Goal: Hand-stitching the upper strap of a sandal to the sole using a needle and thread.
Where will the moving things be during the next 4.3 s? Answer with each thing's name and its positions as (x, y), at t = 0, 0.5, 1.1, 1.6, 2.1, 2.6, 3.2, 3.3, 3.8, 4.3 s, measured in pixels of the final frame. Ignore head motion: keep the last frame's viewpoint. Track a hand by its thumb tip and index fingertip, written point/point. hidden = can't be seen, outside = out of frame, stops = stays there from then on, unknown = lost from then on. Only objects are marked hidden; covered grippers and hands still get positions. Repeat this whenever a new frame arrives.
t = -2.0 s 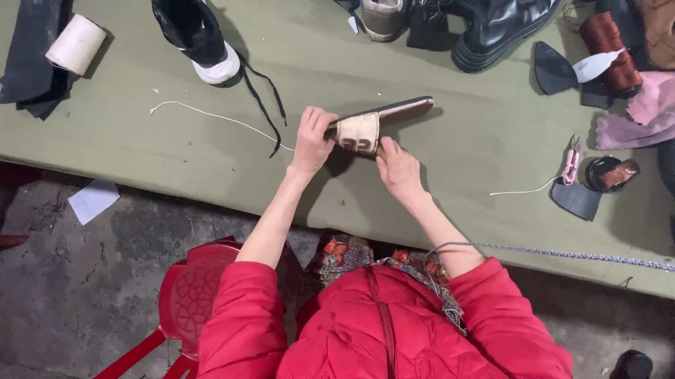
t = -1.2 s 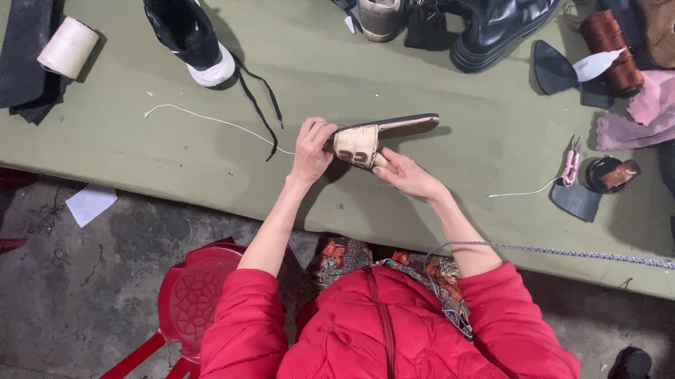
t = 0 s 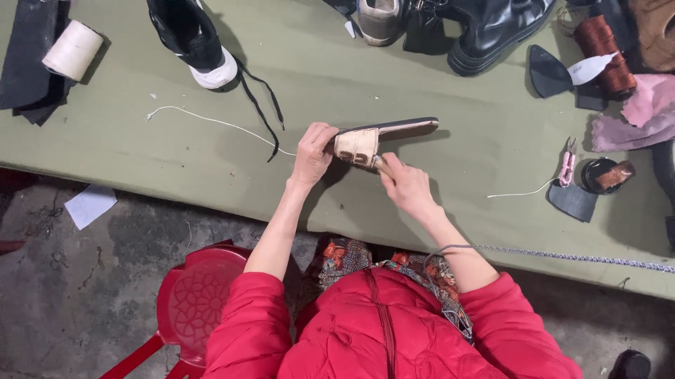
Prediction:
brown slide sandal with cream strap: (374, 138) (340, 99) (324, 121) (343, 112) (365, 113) (372, 137) (377, 152) stops
wooden-handled stitching awl: (382, 165) (410, 135) (413, 137) (413, 134) (433, 129) (437, 134) stops
left hand: (332, 138)/(337, 133) (299, 115)/(299, 111) (317, 103)/(324, 100) (314, 106)/(319, 104) (318, 107)/(320, 109) (340, 136)/(337, 118) (353, 135)/(352, 130) (353, 137)/(351, 133) (350, 107)/(348, 117) (336, 104)/(333, 115)
right hand: (382, 174)/(382, 163) (405, 145)/(409, 142) (407, 139)/(415, 149) (408, 145)/(413, 149) (430, 124)/(450, 100) (389, 149)/(388, 106) (401, 138)/(388, 122) (402, 139)/(389, 123) stops

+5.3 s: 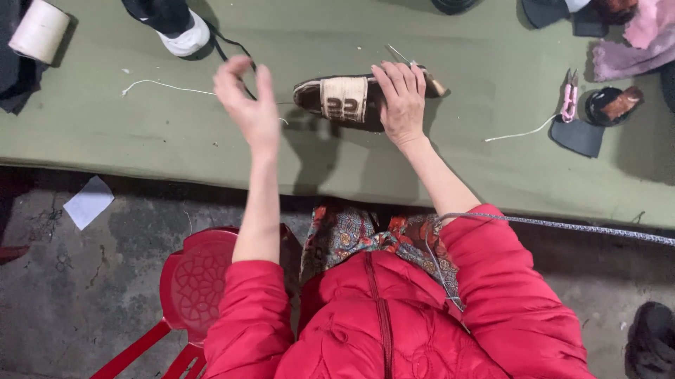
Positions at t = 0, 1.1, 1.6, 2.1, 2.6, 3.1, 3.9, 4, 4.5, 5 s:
brown slide sandal with cream strap: (361, 102) (345, 83) (350, 78) (357, 86) (359, 89) (365, 96) (361, 100) (361, 99) (359, 101) (356, 89)
left hand: (260, 70)/(249, 62) (298, 88)/(298, 90) (310, 94)/(307, 97) (317, 99)/(314, 101) (319, 100)/(314, 103) (323, 103)/(318, 98) (330, 107)/(331, 112) (328, 107)/(330, 112) (336, 111)/(330, 110) (327, 92)/(326, 94)
right hand: (384, 87)/(375, 68) (349, 69)/(355, 67) (358, 68)/(355, 64) (375, 71)/(371, 74) (370, 84)/(373, 79) (368, 117)/(371, 111) (368, 131)/(369, 122) (367, 132)/(368, 122) (392, 133)/(393, 129) (369, 114)/(370, 92)

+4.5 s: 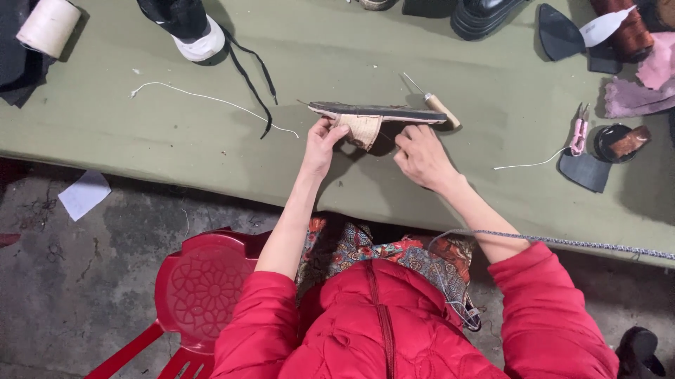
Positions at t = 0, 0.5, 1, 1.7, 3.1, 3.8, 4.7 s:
brown slide sandal with cream strap: (371, 119) (369, 108) (369, 109) (374, 118) (371, 118) (372, 119) (340, 81)
left hand: (347, 127)/(341, 126) (340, 108)/(339, 111) (340, 110)/(338, 110) (343, 114)/(359, 95) (311, 60)/(317, 64) (309, 122)/(303, 133) (309, 97)/(319, 97)
right hand: (401, 152)/(402, 148) (380, 133)/(383, 111) (364, 120)/(363, 127) (362, 121)/(370, 127) (368, 121)/(376, 127) (362, 125)/(367, 128) (364, 109)/(355, 111)

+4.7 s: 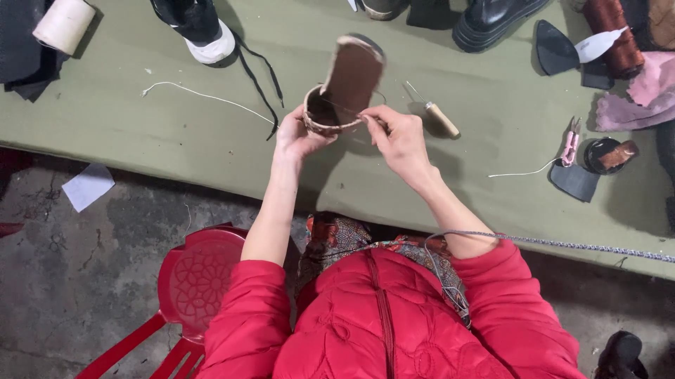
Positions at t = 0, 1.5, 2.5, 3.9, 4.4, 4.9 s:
brown slide sandal with cream strap: (346, 88) (361, 97) (362, 108) (368, 95) (363, 116) (364, 135)
wooden-handled stitching awl: (436, 113) (436, 113) (436, 113) (429, 138) (387, 136) (375, 160)
left hand: (315, 103)/(325, 103) (323, 105)/(331, 108) (324, 103)/(335, 108) (319, 100)/(333, 107) (318, 108)/(332, 113) (334, 128)/(334, 132)
right hand: (368, 117)/(360, 119) (357, 140)/(361, 142) (382, 125)/(379, 126) (457, 152)/(443, 140) (407, 143)/(398, 136) (386, 162)/(374, 155)

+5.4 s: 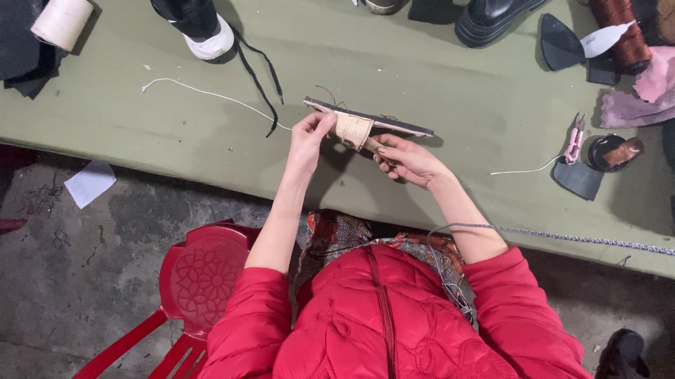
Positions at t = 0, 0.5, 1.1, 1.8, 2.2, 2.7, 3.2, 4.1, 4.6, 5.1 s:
brown slide sandal with cream strap: (364, 124) (362, 117) (361, 121) (356, 92) stops
wooden-handled stitching awl: (374, 146) (372, 143) (374, 140) (469, 117) (457, 117) stops
left hand: (335, 114)/(333, 120) (329, 114)/(328, 119) (332, 113)/(328, 116) (330, 104)/(322, 94) (331, 110)/(325, 105) (332, 108)/(327, 107) (333, 109)/(327, 108) (331, 99)/(328, 94) stops
right hand: (380, 150)/(371, 142) (373, 151)/(374, 145) (373, 148)/(374, 139) (460, 139)/(471, 106) (445, 237)/(421, 262) (421, 226)/(402, 256) (491, 133)/(481, 150) (527, 172)/(511, 196) outside (530, 291)/(477, 337)

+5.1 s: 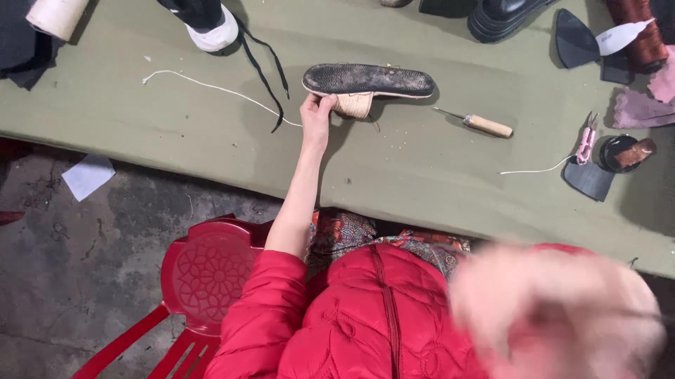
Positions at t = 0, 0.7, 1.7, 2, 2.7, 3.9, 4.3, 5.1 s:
brown slide sandal with cream strap: (366, 85) (368, 86) (367, 85) (368, 87) (372, 92) (372, 110) (388, 110) (378, 114)
wooden-handled stitching awl: (477, 123) (470, 120) (380, 119) (382, 123) (385, 124) (371, 139) stops
left hand: (334, 96)/(333, 91) (337, 97)/(335, 96) (338, 95)/(336, 95) (339, 96)/(337, 97) (342, 90)/(340, 100) (337, 100)/(340, 102) (356, 95)/(358, 97) (350, 85)/(354, 102)
right hand: (579, 329)/(502, 360) (461, 134)/(476, 111) (382, 129)/(379, 117) (380, 131)/(378, 119) (382, 131)/(380, 122) (367, 144)/(371, 135) (375, 145)/(376, 139) (366, 139)/(375, 132)

